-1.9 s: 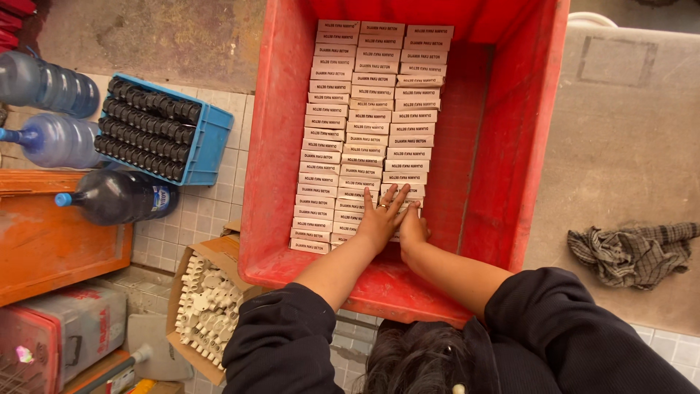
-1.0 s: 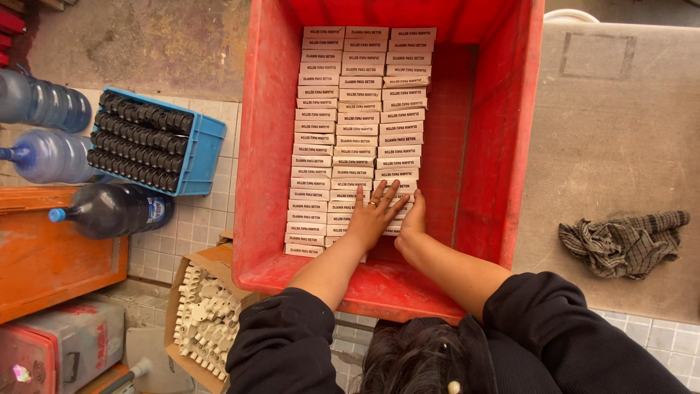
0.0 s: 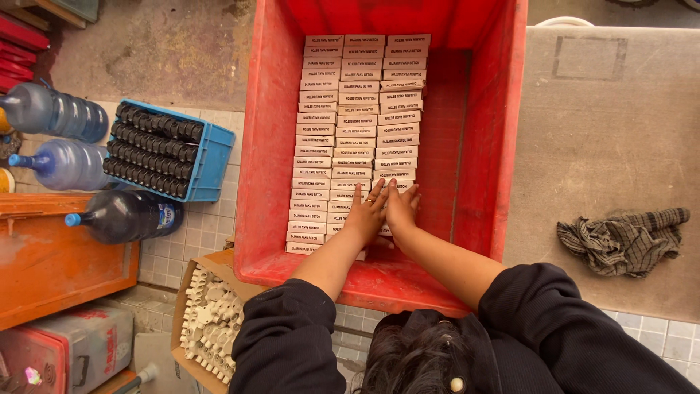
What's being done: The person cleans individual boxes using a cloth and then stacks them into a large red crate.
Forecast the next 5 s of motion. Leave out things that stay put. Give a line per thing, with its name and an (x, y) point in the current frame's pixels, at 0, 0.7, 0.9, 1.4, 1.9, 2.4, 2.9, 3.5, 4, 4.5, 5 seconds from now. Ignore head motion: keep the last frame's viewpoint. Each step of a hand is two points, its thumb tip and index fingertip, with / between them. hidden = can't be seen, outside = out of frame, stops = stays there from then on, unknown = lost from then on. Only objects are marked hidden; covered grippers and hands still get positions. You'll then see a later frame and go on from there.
dark checkered cloth: (620, 243) (620, 243) (620, 243) (620, 243) (620, 243) (620, 243) (620, 243) (620, 243) (648, 246) stops
small white printed box: hidden hidden hidden outside outside outside outside (546, 246) (552, 254) (554, 244) (554, 244)
left hand: (382, 227)/(398, 201) (393, 260)/(401, 198) (419, 233)/(409, 173) outside outside outside outside (571, 277)/(529, 243) (544, 285)/(565, 230) (561, 276)/(562, 220) (562, 277)/(564, 219)
right hand: (390, 180)/(417, 185) (437, 183)/(413, 170) (612, 215)/(556, 189) outside outside outside outside (572, 257)/(577, 223) (594, 259)/(592, 232) (578, 256)/(570, 231) (572, 294)/(568, 258)

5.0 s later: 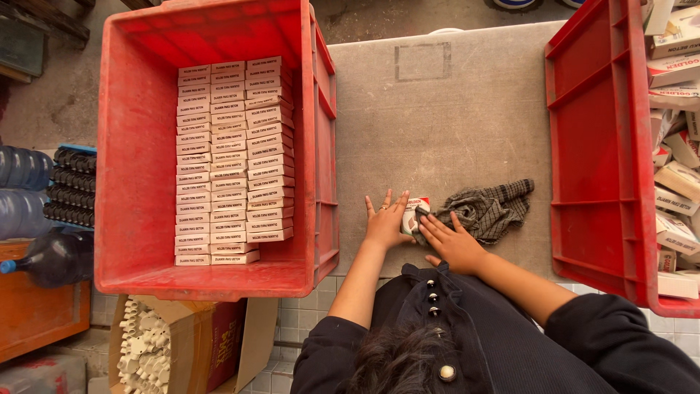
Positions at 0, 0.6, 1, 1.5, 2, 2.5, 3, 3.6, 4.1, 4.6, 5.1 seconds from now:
small white printed box: (415, 217) (418, 214) (418, 204) (417, 204) (418, 204) (418, 205) (419, 203) (416, 204) (415, 202) (412, 201) (418, 205)
left hand: (413, 244)/(407, 192) (413, 240)/(411, 186) (413, 227)/(411, 176) (412, 228)/(409, 176) (415, 228)/(408, 177) (413, 230)/(406, 177) (415, 232)/(403, 175) (415, 233)/(401, 175) (411, 229)/(397, 175) (410, 227)/(396, 175) (413, 232)/(403, 177)
right hand: (424, 257)/(418, 226) (447, 235)/(426, 226) (414, 221)/(416, 195) (418, 229)/(419, 200) (422, 229)/(409, 211) (434, 229)/(409, 217) (434, 224)/(411, 212) (423, 214)/(402, 197) (406, 225)/(402, 195) (405, 213)/(401, 189) (425, 217)/(420, 192)

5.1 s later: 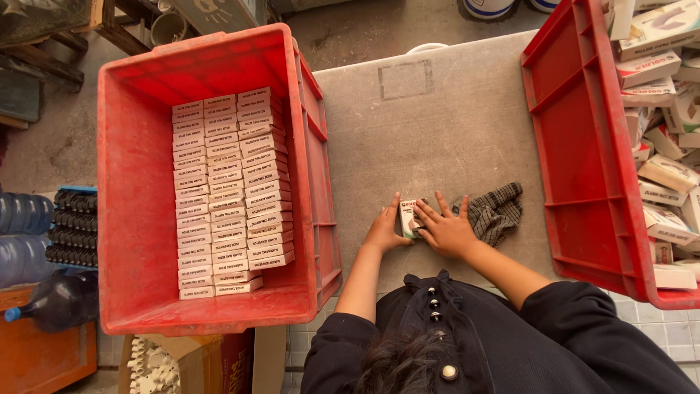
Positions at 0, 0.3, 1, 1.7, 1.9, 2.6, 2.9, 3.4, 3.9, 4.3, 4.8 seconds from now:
right hand: (420, 231)/(413, 207) (423, 235)/(411, 216) (411, 228)/(408, 205) (429, 246)/(411, 232) (414, 231)/(403, 211) (408, 237)/(397, 219) (421, 245)/(418, 218) (435, 223)/(425, 213) (409, 244)/(399, 220) (409, 237)/(399, 210) (410, 252)/(399, 219)

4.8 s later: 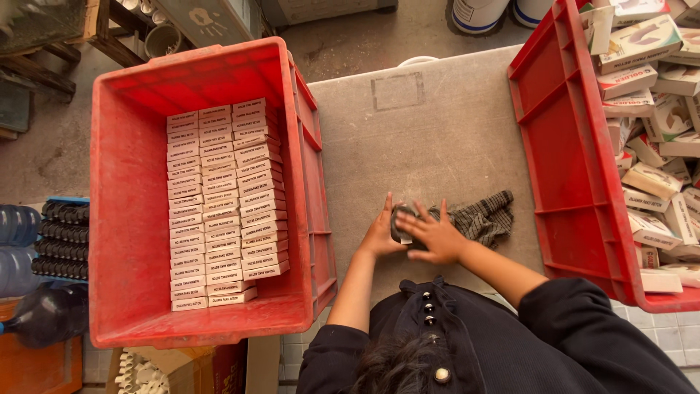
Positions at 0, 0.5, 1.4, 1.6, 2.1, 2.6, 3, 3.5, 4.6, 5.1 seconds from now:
dark checkered cloth: (478, 221) (479, 221) (478, 221) (472, 224) (481, 220) (473, 223) (474, 220) (472, 221) (471, 223) (464, 232)
left hand: (408, 249)/(389, 193) (410, 251)/(391, 192) (414, 248)/(395, 193) (408, 246)/(392, 192) (402, 251)/(399, 194) (397, 255)/(386, 201) (398, 256)/(382, 207) (399, 255)/(382, 206) (392, 253)/(377, 203) (395, 255)/(376, 203)
right hand: (405, 256)/(394, 223) (404, 250)/(395, 218) (405, 232)/(398, 209) (415, 251)/(399, 239) (433, 213)/(424, 203) (389, 240)/(391, 208) (406, 253)/(395, 226) (394, 252)/(388, 219) (403, 257)/(384, 245) (446, 207)/(424, 201)

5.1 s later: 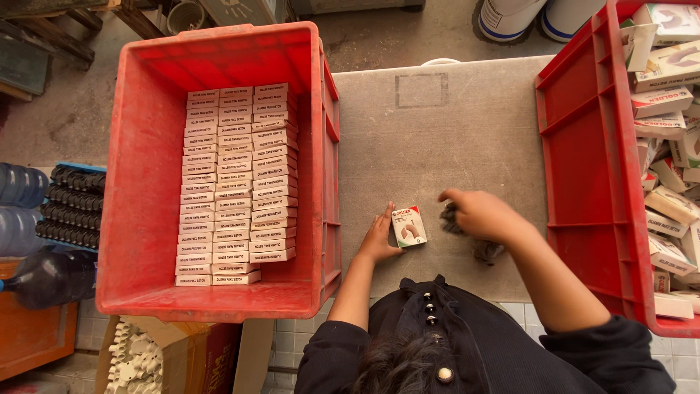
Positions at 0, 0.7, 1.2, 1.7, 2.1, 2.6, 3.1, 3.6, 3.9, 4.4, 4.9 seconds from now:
dark checkered cloth: (479, 239) (467, 225) (467, 223) (466, 221) (465, 221) (466, 222) (466, 221) (468, 223) (464, 228) (464, 228) (481, 223)
right hand: (463, 211)/(441, 203) (405, 248)/(408, 226) (425, 234)/(414, 228) (402, 231)/(395, 211) (408, 248)/(395, 228) (417, 253)/(401, 237) (422, 256)/(402, 244) (405, 227)/(399, 206) (425, 256)/(406, 237) (413, 261)/(392, 242) (449, 218)/(433, 207)

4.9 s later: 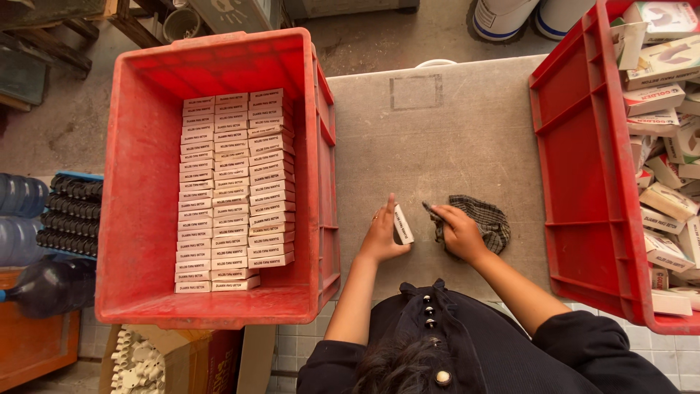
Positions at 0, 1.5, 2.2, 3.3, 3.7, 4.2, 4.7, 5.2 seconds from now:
small white printed box: (401, 224) (410, 224) (409, 224) (402, 227) (404, 233) (378, 221) (232, 270) (265, 263)
left hand: (406, 249)/(390, 195) (418, 251)/(396, 192) (407, 249)/(404, 197) (413, 255)/(384, 204) (393, 215)/(379, 215) (372, 236)/(351, 208) (216, 276)/(199, 251) (251, 268)/(256, 264)
right hand: (446, 218)/(430, 207) (426, 235)/(403, 230) (454, 217)/(437, 203) (444, 252)/(427, 236) (420, 241)/(422, 242) (410, 217)/(403, 213) (248, 258)/(255, 253) (263, 254)/(289, 253)

